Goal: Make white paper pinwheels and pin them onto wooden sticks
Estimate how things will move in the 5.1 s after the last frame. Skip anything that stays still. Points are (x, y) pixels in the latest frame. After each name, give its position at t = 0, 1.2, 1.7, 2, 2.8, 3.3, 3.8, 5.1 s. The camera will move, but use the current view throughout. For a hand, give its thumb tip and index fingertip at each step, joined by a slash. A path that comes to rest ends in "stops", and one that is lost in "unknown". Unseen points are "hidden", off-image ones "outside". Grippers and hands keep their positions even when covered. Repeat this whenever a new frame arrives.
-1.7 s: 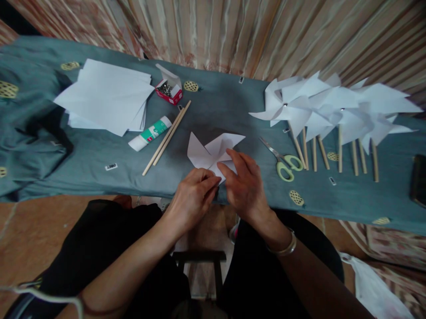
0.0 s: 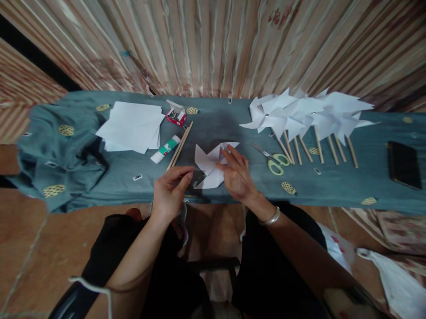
left hand: (193, 173)/(195, 170) (204, 156)/(207, 146) (210, 153)/(212, 150) (212, 152)/(214, 151) (188, 148)/(190, 141) (187, 150)/(191, 143) unknown
right hand: (224, 168)/(214, 167) (221, 173)/(213, 167) (221, 170)/(214, 168) (221, 170)/(215, 167) (224, 169)/(215, 167) (227, 171)/(213, 166) (227, 167)/(215, 160) (226, 158)/(220, 155)

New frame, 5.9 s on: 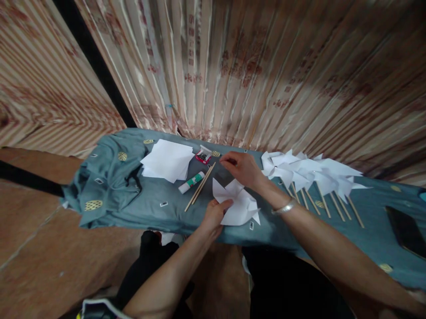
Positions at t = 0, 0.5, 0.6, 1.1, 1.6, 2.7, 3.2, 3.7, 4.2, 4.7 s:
white paper pinwheel: (235, 201) (226, 196) (224, 193) (231, 194) (241, 197) (242, 197) (243, 197) (240, 195) (244, 204) (252, 212)
left hand: (237, 200)/(236, 197) (228, 195)/(226, 190) (224, 192)/(222, 188) (233, 194)/(231, 190) (248, 199)/(242, 196) (247, 201)/(241, 195) (247, 200)/(241, 195) (243, 198)/(238, 193) (249, 203)/(243, 198) (254, 212)/(253, 204)
right hand: (223, 163)/(218, 164) (207, 152)/(202, 156) (225, 157)/(218, 156) (244, 211)/(240, 208) (250, 206)/(248, 207) (250, 206)/(248, 210) (250, 206)/(248, 209) (252, 210)/(249, 209) (230, 172)/(224, 174) (203, 155)/(202, 159)

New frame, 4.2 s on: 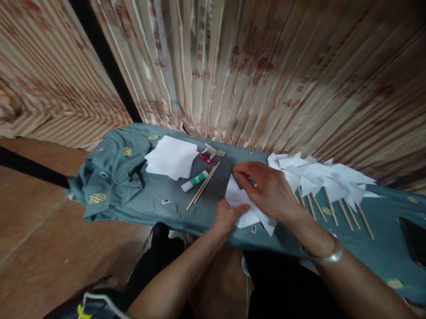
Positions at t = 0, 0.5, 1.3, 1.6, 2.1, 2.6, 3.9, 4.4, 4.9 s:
white paper pinwheel: (248, 206) (256, 216) (258, 217) (258, 217) (257, 217) (258, 218) (257, 216) (244, 199) (230, 183)
metal thumbtack: hidden hidden hidden hidden hidden hidden hidden (246, 143) (253, 205)
left hand: (253, 206)/(247, 200) (258, 215)/(257, 207) unknown
right hand: (236, 174)/(229, 175) (207, 154)/(206, 157) (209, 157)/(206, 159) (207, 154)/(208, 158) (207, 153)/(207, 157) (207, 155)/(205, 156) (204, 152)/(204, 155) (244, 146)/(243, 147) (256, 207)/(251, 205)

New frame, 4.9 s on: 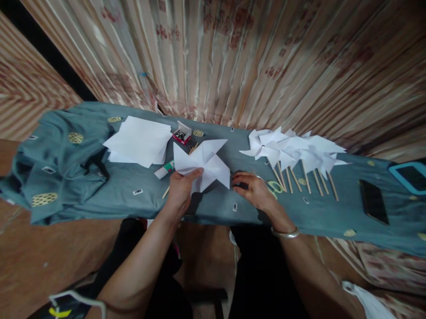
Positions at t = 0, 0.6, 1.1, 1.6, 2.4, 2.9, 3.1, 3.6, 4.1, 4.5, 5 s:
white paper pinwheel: (204, 166) (203, 162) (202, 163) (204, 162) (212, 163) (221, 165) stops
metal thumbtack: (232, 185) (230, 187) (229, 186) (232, 181) (233, 184) (236, 178) (228, 175) stops
left hand: (205, 169)/(200, 164) (206, 165)/(198, 159) (206, 167)/(198, 161) (207, 166)/(199, 158) (215, 166)/(207, 161) (224, 169)/(218, 166) (228, 171)/(224, 168) (228, 173)/(224, 170) stops
right hand: (235, 187)/(230, 185) (231, 187)/(228, 185) (228, 188)/(226, 187) (233, 181)/(230, 181) (233, 185)/(230, 191) (238, 178)/(237, 177) (230, 176)/(229, 177) (229, 175)/(230, 176) stops

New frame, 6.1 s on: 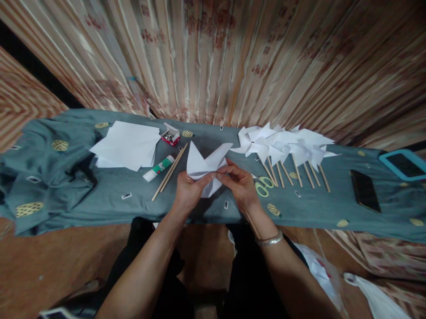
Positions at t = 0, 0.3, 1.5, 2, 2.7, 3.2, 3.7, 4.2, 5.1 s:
white paper pinwheel: (209, 167) (210, 167) (214, 176) (215, 175) (215, 176) (216, 175) (215, 176) (213, 180) (225, 178)
wooden stick: (167, 175) (167, 175) (167, 175) (167, 175) (167, 175) (167, 175) (167, 175) (167, 175) (176, 165)
metal thumbtack: (216, 174) (215, 175) (217, 178) (217, 179) (216, 178) (217, 178) (216, 179) (214, 183) (226, 180)
left hand: (218, 174)/(212, 169) (217, 174)/(212, 169) (219, 178)/(212, 173) (220, 179)/(213, 172) (218, 178)/(212, 175) (219, 179)/(213, 174) (219, 180)/(213, 175) (216, 183)/(212, 178) (172, 172)/(177, 167)
right hand: (216, 175)/(219, 174) (217, 175)/(226, 163) (217, 177)/(224, 160) (217, 178)/(222, 163) (217, 178)/(221, 164) (217, 177)/(221, 166) (217, 178)/(221, 169) (214, 184)/(218, 174) (227, 180)/(230, 171)

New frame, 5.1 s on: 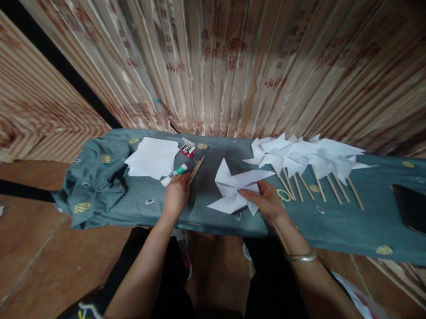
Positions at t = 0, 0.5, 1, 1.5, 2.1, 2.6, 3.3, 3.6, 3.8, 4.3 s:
white paper pinwheel: (237, 189) (241, 189) (257, 218) (265, 220) (268, 227) (267, 229) (267, 226) (266, 227) (266, 225) (249, 192)
wooden stick: (192, 175) (209, 174) (241, 199) (250, 203) (254, 203) (254, 202) (258, 203) (259, 203) (258, 203) hidden
metal thumbtack: (238, 191) (243, 193) hidden hidden hidden hidden hidden hidden hidden (252, 192)
left hand: (188, 181)/(193, 176) (205, 181)/(208, 176) (239, 212)/(234, 209) (241, 213)/(235, 227) (239, 215)/(233, 227) (242, 215)/(238, 221) (240, 219)/(238, 223) (241, 219)/(239, 219) (239, 218)/(237, 222) (230, 216)/(226, 227)
right hand: (239, 191)/(243, 182) (244, 194)/(247, 183) (270, 218)/(278, 189) (280, 223)/(293, 187) (275, 224)/(292, 188) (275, 224)/(292, 189) (276, 220)/(293, 185) (274, 221)/(289, 186) (274, 220)/(285, 185) (255, 193)/(254, 183)

